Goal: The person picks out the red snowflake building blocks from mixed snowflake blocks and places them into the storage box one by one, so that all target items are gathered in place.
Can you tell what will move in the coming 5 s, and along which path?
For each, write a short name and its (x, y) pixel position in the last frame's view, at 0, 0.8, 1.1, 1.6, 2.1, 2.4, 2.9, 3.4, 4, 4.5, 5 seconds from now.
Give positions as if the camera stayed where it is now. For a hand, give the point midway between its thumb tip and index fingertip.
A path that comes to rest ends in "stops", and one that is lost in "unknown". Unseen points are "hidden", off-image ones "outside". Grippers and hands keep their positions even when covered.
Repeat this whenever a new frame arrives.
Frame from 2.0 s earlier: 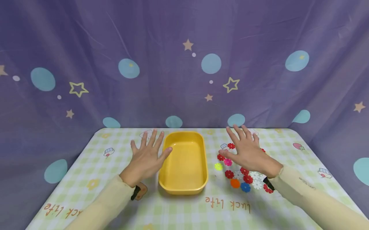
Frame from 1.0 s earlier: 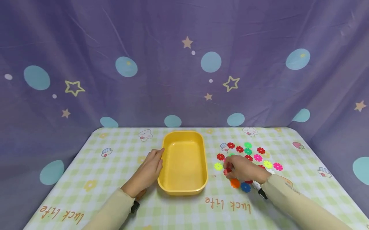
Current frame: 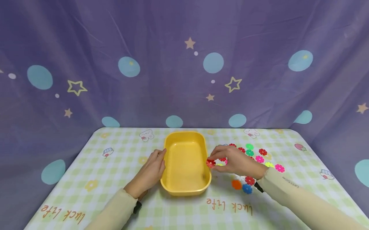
red snowflake block: (211, 164) (194, 179) stops
red snowflake block: (250, 160) (250, 160) (251, 159) (251, 157) (250, 158) (249, 159) (250, 160) (253, 157) (250, 160) (237, 151) (189, 179)
right hand: (205, 166) (192, 181) (194, 164) (240, 160) (243, 161) (244, 162) (245, 162) (244, 162) (243, 162) (230, 154) (185, 180)

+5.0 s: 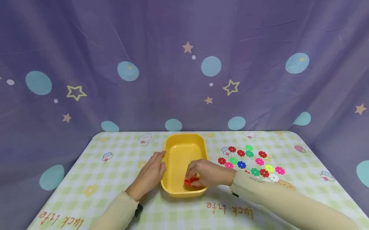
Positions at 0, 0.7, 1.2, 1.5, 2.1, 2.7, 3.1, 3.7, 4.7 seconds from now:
red snowflake block: (189, 182) (193, 171) stops
red snowflake block: (246, 175) (246, 175) (246, 175) (246, 175) (246, 175) (245, 175) (243, 177) (229, 163) (195, 161)
right hand: (184, 183) (191, 172) (204, 154) (236, 161) (241, 176) (239, 176) (237, 178) (225, 164) (188, 159)

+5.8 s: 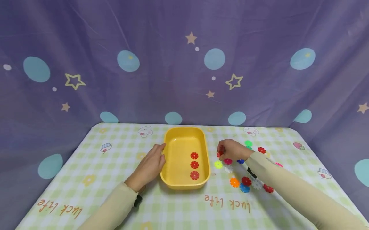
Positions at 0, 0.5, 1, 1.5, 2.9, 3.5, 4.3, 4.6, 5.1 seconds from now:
red snowflake block: (220, 153) (213, 140) (192, 146) stops
red snowflake block: hidden hidden hidden hidden (232, 143) (230, 144) (230, 139) (201, 137) (191, 142)
right hand: (215, 156) (206, 144) (187, 149) (189, 144) (227, 145) (225, 147) (222, 140) (196, 140) (188, 142)

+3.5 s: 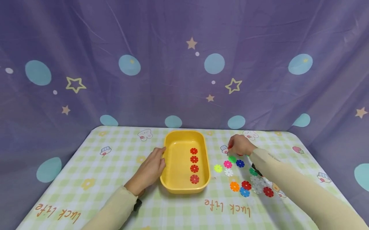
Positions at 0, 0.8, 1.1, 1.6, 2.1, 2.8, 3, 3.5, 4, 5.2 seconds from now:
red snowflake block: (230, 147) (229, 142) (200, 140) (191, 145) (191, 147) (191, 149) (191, 149) (196, 144) stops
right hand: (225, 150) (222, 144) (196, 143) (188, 145) (189, 149) (187, 152) (190, 153) (227, 152) (257, 172) (257, 175)

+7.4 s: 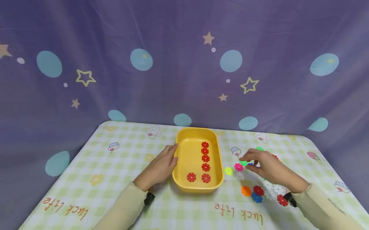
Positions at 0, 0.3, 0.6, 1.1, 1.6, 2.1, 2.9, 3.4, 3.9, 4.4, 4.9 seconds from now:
red snowflake block: (258, 190) (258, 190) (257, 190) (255, 190) (218, 166) (194, 167) stops
right hand: (238, 166) (262, 180) (251, 192) (248, 190) (211, 168) (188, 170) (252, 178) (272, 201) (278, 203) (281, 203) (282, 203)

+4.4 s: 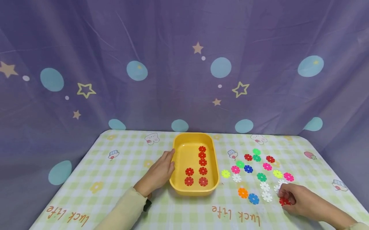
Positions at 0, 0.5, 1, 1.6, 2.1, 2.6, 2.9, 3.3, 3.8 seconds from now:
red snowflake block: (284, 201) (284, 201) (287, 203) (280, 215) (279, 214) (280, 215) (281, 215) (280, 213) (245, 182)
right hand: (277, 204) (278, 204) (280, 205) (273, 204) (273, 215) (274, 216) (273, 216) (270, 218) (236, 185)

